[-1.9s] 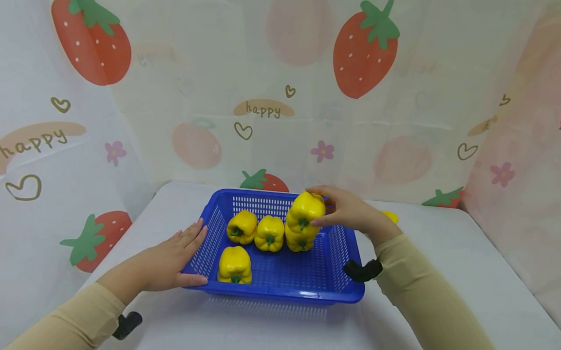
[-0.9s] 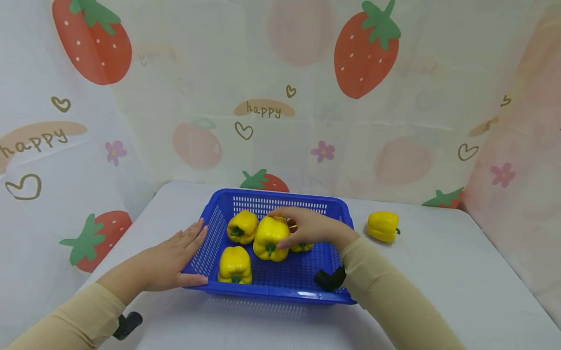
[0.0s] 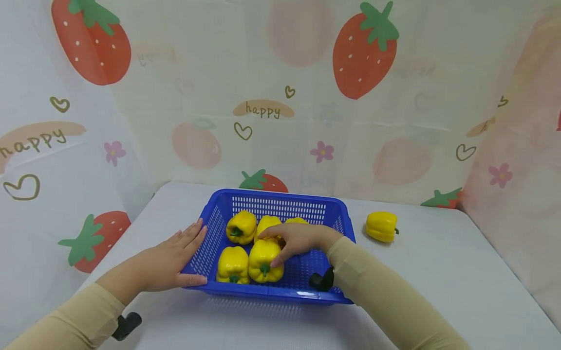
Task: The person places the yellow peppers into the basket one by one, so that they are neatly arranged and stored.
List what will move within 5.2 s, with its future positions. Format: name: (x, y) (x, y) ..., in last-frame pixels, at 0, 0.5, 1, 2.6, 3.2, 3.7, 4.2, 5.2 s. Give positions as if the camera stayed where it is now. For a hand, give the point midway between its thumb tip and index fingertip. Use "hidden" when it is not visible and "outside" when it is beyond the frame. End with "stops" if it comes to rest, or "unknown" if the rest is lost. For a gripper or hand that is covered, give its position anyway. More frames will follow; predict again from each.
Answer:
right hand: (262, 246) (261, 253) (262, 255) (276, 226) (302, 213) (337, 200) (363, 199) (376, 213)

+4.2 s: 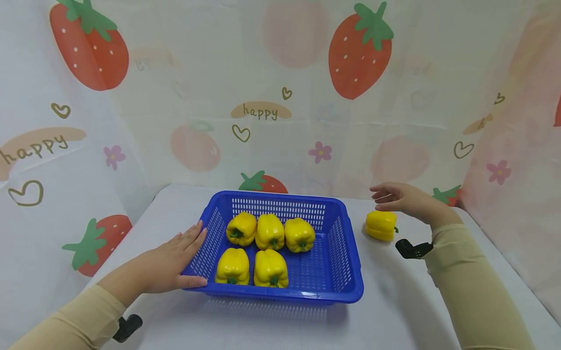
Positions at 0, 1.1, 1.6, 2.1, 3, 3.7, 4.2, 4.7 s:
right hand: (361, 198) (376, 212) (373, 215) (376, 219) (377, 226) (373, 224) stops

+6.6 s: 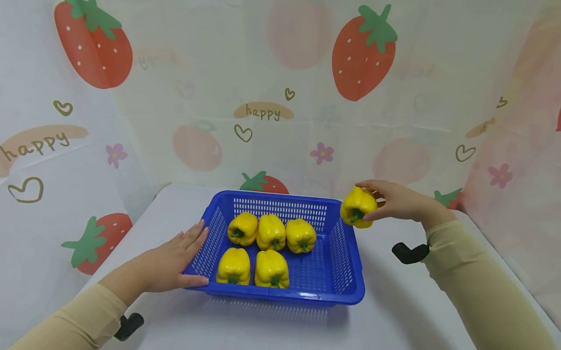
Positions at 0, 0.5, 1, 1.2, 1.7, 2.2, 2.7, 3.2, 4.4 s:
yellow bell pepper: (359, 208) (337, 218) (317, 230) (311, 237) (307, 250) (306, 260) (302, 267) (303, 272) (303, 273)
right hand: (349, 200) (328, 211) (309, 222) (304, 227) (299, 241) (297, 247) (293, 254) (295, 262) (299, 245)

